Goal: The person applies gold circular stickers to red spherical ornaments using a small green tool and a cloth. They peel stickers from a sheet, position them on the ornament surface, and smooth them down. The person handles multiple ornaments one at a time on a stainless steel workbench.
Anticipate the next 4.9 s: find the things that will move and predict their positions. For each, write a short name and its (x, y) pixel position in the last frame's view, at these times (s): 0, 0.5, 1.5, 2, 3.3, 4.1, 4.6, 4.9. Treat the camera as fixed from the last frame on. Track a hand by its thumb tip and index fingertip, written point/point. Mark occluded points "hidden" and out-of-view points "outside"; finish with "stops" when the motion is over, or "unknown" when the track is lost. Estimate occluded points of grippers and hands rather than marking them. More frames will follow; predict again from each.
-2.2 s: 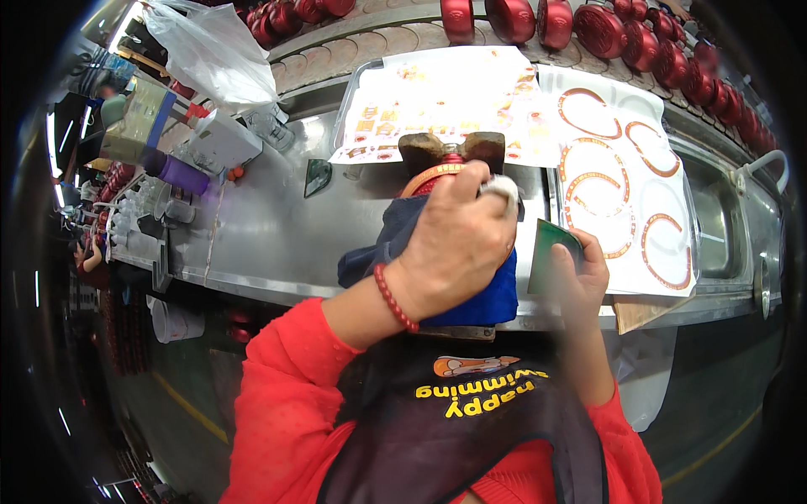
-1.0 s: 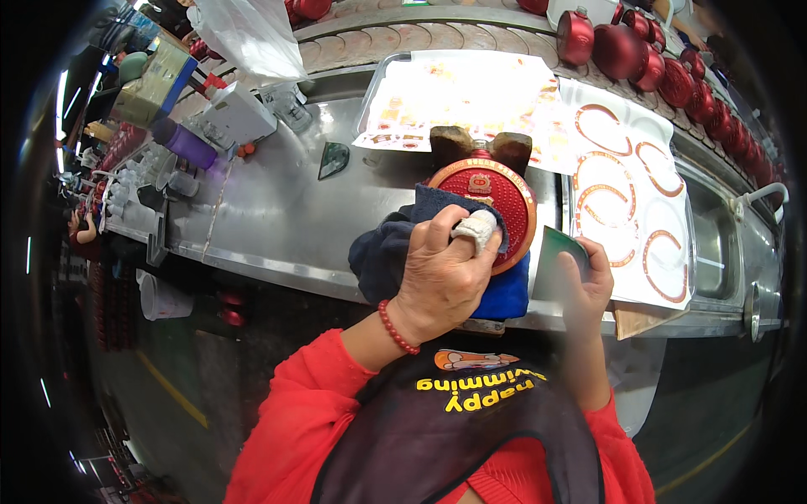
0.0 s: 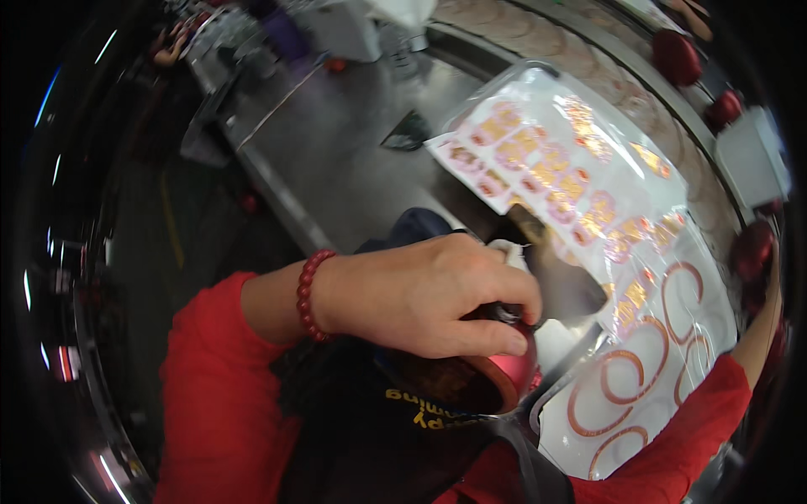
red round bottle with gold ring: (485, 363) (276, 370) (253, 401) (254, 398) hidden hidden hidden hidden
red round bottle: hidden hidden hidden hidden (442, 330) (440, 333) (444, 327) (454, 315)
gold character sticker: hidden hidden hidden hidden hidden (676, 253) (672, 343) (653, 403)
left hand: (504, 355)/(522, 317) (289, 335)/(277, 305) (246, 401)/(245, 406) (247, 401)/(244, 404) (442, 296)/(466, 273) (432, 307)/(456, 261) (432, 293)/(459, 258) (435, 280)/(464, 249)

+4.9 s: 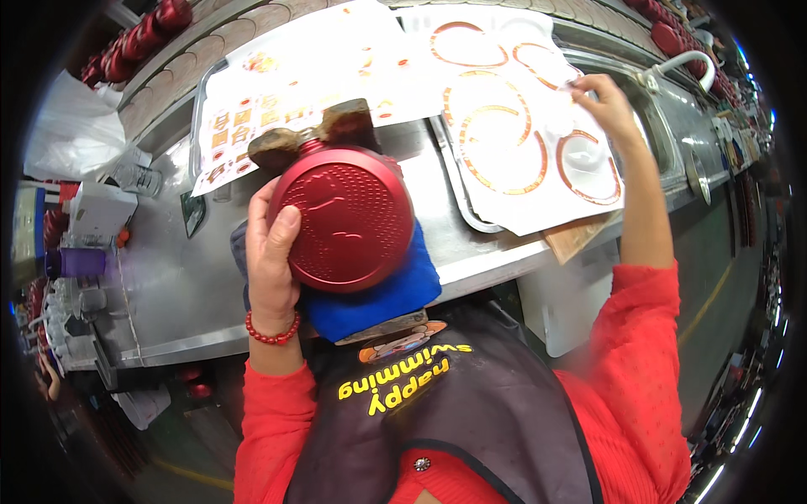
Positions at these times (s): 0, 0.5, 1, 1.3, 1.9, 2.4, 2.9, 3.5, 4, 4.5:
red round bottle: (340, 217) (330, 228) (350, 215) (347, 209) (345, 211) (347, 206) (349, 201) stops
green scraper: hidden hidden hidden hidden (390, 168) (389, 165) (388, 161) (407, 157) stops
gold character sticker: (562, 96) (578, 91) (598, 85) (424, 200) (356, 206) stops
left hand: (289, 209)/(291, 178) (278, 219)/(281, 185) (300, 199)/(300, 175) (298, 189)/(299, 165) (362, 242)/(264, 190) (363, 243)/(267, 187) (364, 238)/(268, 182) (363, 234)/(271, 181) (352, 223)/(272, 175) (352, 222)/(272, 175)
right hand: (572, 92)/(576, 90) (613, 138)/(621, 141) (609, 85)/(613, 85) (454, 164)/(457, 149) (361, 177)/(364, 164) unknown

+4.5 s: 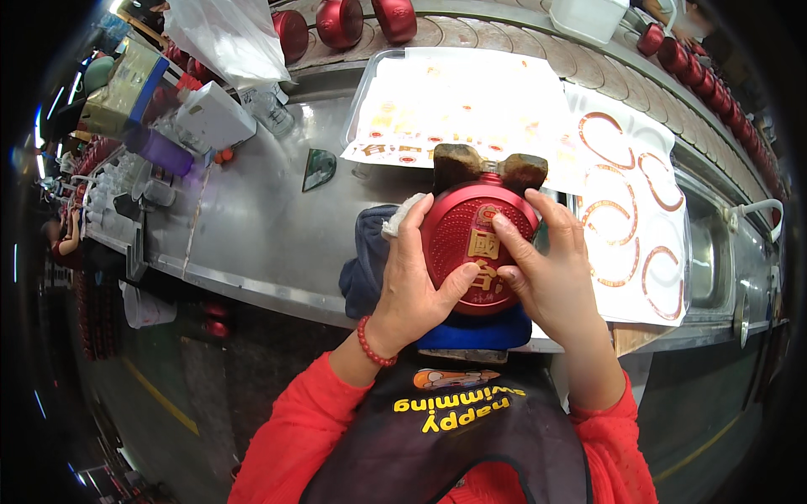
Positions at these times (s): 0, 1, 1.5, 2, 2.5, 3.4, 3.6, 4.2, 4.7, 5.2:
green scraper: (541, 238) (558, 276) (550, 275) (554, 285) (554, 290) (551, 274) (551, 281) (477, 261) (484, 317) (561, 226)
left hand: (475, 267)/(426, 198) (456, 283)/(434, 226) (479, 271)/(432, 199) (470, 314)/(479, 276) (475, 318)/(482, 279) (465, 309)/(479, 273) (472, 311)/(492, 277) (469, 309)/(423, 226) (470, 309)/(418, 224) (477, 319)/(472, 224)
right hand: (506, 268)/(500, 219) (556, 270)/(560, 259) (552, 270)/(555, 259) (553, 282)/(556, 269) (554, 285)/(557, 271) (551, 274)/(553, 259) (552, 282)/(556, 265) (505, 286)/(502, 275) (491, 302)/(478, 294) (566, 227)/(563, 204)

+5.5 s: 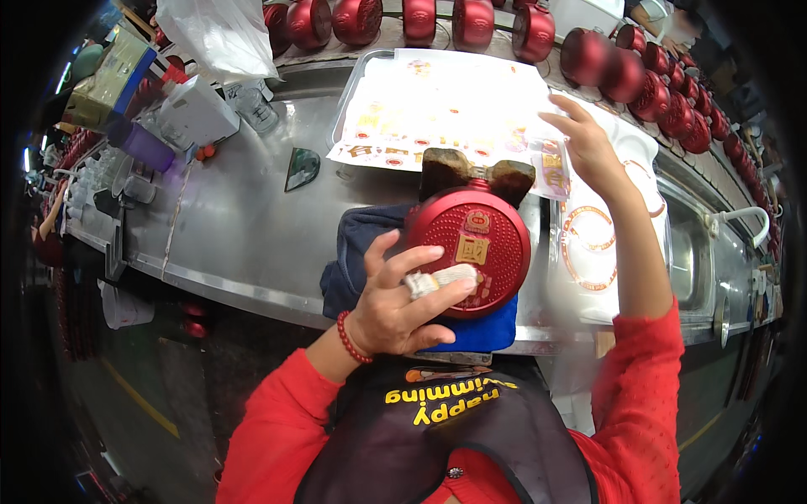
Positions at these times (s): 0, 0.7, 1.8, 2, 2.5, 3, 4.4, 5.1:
red round bottle: (469, 251) (469, 251) (465, 251) (465, 251) (465, 248) (467, 251) (451, 253) (445, 248)
gold character sticker: hidden (521, 123) (584, 113) (608, 194) (606, 212) (542, 249) hidden hidden
left hand: (458, 340)/(467, 284) (442, 323)/(448, 295) (433, 305)/(396, 219) (430, 284)/(393, 204) (430, 247)/(408, 199) (464, 309)/(413, 217) (432, 315)/(394, 242) (429, 308)/(377, 235)
right hand: (573, 139)/(540, 113) (537, 112)/(516, 104) (595, 111)/(600, 113) (623, 182)/(628, 184) (627, 212)/(635, 213) (581, 236)/(590, 235) (661, 250)/(654, 231) (661, 263)/(656, 252)

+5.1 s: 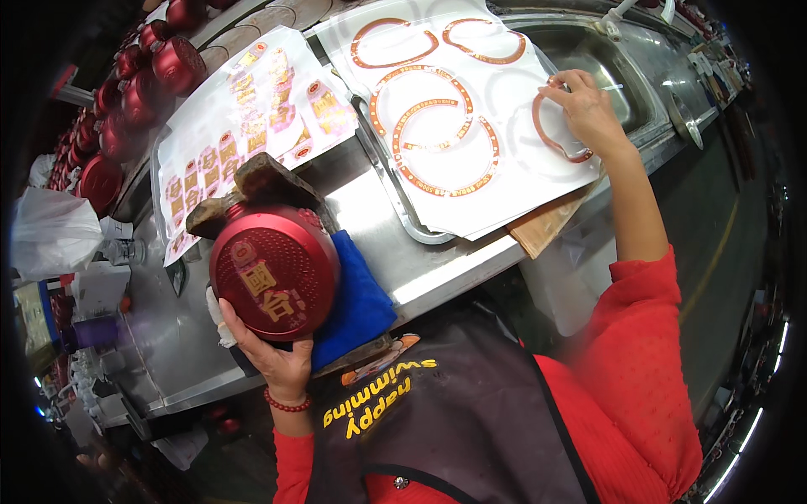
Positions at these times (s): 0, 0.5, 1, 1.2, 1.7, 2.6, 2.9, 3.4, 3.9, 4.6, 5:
green scraper: hidden hidden hidden hidden hidden hidden hidden hidden hidden (607, 198) (371, 325)
orange-gold ring sticker: (559, 125) (549, 114) (558, 89) (565, 102) (542, 119) (546, 129) stops
left hand: (311, 323)/(220, 303) (305, 322)/(217, 302) (244, 340)/(203, 267) (313, 279)/(299, 204) (412, 303)/(406, 263) (458, 231)/(459, 229) (460, 235)/(460, 232) (455, 232)/(457, 230) (456, 229)/(457, 226) (520, 273)/(506, 234) (354, 357)/(343, 327)
right hand: (564, 101)/(551, 92) (568, 148)/(572, 145) (587, 75)/(581, 67) (578, 67)/(571, 59) (564, 150)/(560, 141) (590, 158)/(579, 140) (571, 164)/(565, 148) (590, 194)/(579, 174) (632, 159)/(641, 134) (632, 181)/(611, 148) (511, 263)/(473, 232)

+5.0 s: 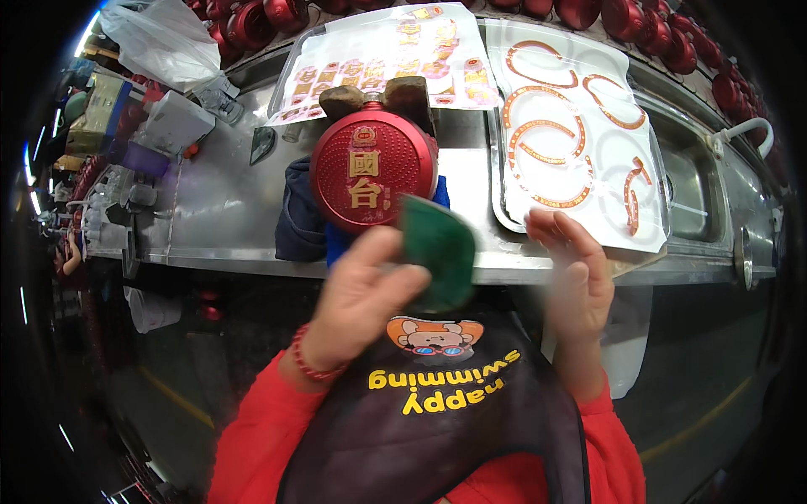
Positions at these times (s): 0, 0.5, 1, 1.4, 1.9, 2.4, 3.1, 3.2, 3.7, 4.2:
green scraper: (436, 253) (258, 206) hidden hidden hidden hidden hidden hidden hidden hidden
white sheet of ring stickers: (574, 132) (574, 132) (574, 132) (575, 141) (575, 140) (584, 132) (576, 135) (576, 135) (579, 134) (585, 145)
left hand: (408, 270)/(412, 242) (236, 196)/(227, 190) outside (467, 37)/(489, 33) (495, 21)/(475, 23) outside/(506, 1) (503, 14)/(503, 11) (505, 15)/(505, 12) (518, 10)/(511, 11) outside/(509, 1)
right hand: (573, 260)/(553, 224) (616, 250)/(598, 239) (622, 248)/(602, 237) (613, 250)/(593, 234) (607, 249)/(587, 232) (607, 243)/(586, 228) (592, 244)/(573, 232) (591, 246)/(572, 232) (596, 241)/(575, 230) (613, 237)/(596, 225)

